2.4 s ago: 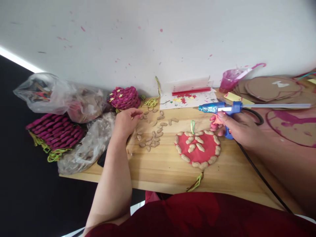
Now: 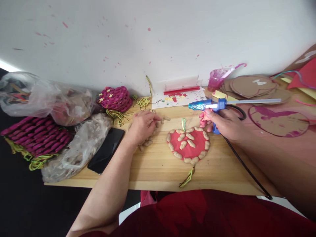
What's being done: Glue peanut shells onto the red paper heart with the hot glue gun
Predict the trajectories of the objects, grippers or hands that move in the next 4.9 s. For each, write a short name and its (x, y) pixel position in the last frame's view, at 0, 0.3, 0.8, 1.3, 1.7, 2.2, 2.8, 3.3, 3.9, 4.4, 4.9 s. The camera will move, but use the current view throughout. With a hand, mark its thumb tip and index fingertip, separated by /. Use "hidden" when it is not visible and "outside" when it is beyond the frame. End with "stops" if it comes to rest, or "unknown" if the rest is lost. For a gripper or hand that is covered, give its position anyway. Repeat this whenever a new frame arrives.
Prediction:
long peanut shell: (167, 118) (167, 118) (167, 118) (167, 118) (167, 118) (167, 118) (167, 118) (167, 118) (165, 125) hidden hidden
left hand: (153, 122)/(159, 122) (163, 122)/(168, 118) (156, 118)/(159, 118) (148, 117)/(149, 119) (155, 118)/(155, 121) (144, 116)/(148, 117) (147, 121)/(152, 117) (144, 124)/(148, 122) (165, 125)/(167, 122) (166, 126)/(167, 126) (165, 125)/(168, 128)

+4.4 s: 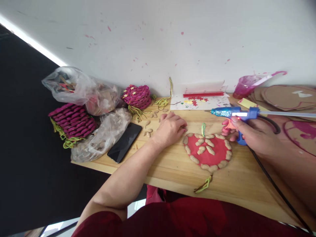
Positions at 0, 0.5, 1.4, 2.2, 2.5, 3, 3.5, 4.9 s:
left hand: (184, 128)/(185, 129) (183, 127)/(185, 130) (209, 155)/(213, 159) (210, 160)/(213, 161) (207, 152)/(213, 152) (159, 125)/(159, 125) (148, 119)/(150, 120) (155, 134)/(155, 136)

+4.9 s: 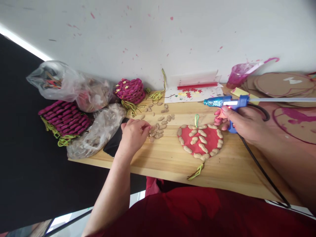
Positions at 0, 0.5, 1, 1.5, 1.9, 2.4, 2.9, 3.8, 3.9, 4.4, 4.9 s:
plump peanut shell: hidden hidden hidden hidden hidden (169, 131) (171, 144) stops
left hand: (150, 128)/(150, 129) (154, 131)/(159, 130) (151, 128)/(151, 131) (163, 124)/(165, 121) (167, 120)/(169, 117) (168, 132)/(171, 130) (137, 126)/(140, 127) (143, 130)/(147, 128) (145, 132)/(148, 128) stops

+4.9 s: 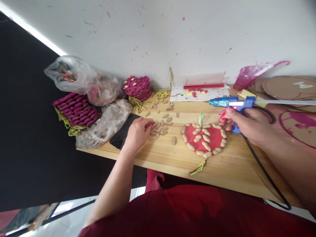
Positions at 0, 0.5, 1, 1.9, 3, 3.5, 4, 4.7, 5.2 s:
left hand: (150, 126)/(153, 123) (151, 126)/(152, 127) (147, 118)/(149, 117) (148, 107)/(152, 105) (157, 112)/(159, 112) (163, 114)/(164, 115) (163, 120)/(162, 118) (159, 120)/(163, 117) (153, 134)/(154, 130)

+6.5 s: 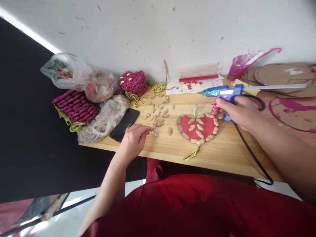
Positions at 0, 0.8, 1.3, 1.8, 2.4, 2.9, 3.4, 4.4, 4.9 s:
left hand: (145, 131)/(152, 130) (157, 137)/(155, 132) (157, 135)/(159, 135) (161, 133)/(163, 132) (144, 117)/(147, 111) (148, 104)/(150, 102) (149, 105)/(150, 105) (153, 105)/(154, 104) (152, 111)/(155, 108)

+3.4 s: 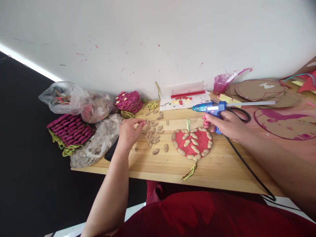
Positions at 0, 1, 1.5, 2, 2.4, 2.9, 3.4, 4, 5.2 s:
tan peanut shell: hidden hidden hidden hidden hidden (150, 126) (149, 133) (190, 149) (188, 150)
left hand: (143, 122)/(144, 122) (147, 121)/(149, 121) (147, 128)/(150, 125) (151, 129)/(151, 124) (150, 129)/(151, 125) (151, 129)/(150, 121) (147, 137)/(149, 124) (187, 153)/(196, 142) (186, 152)/(192, 148)

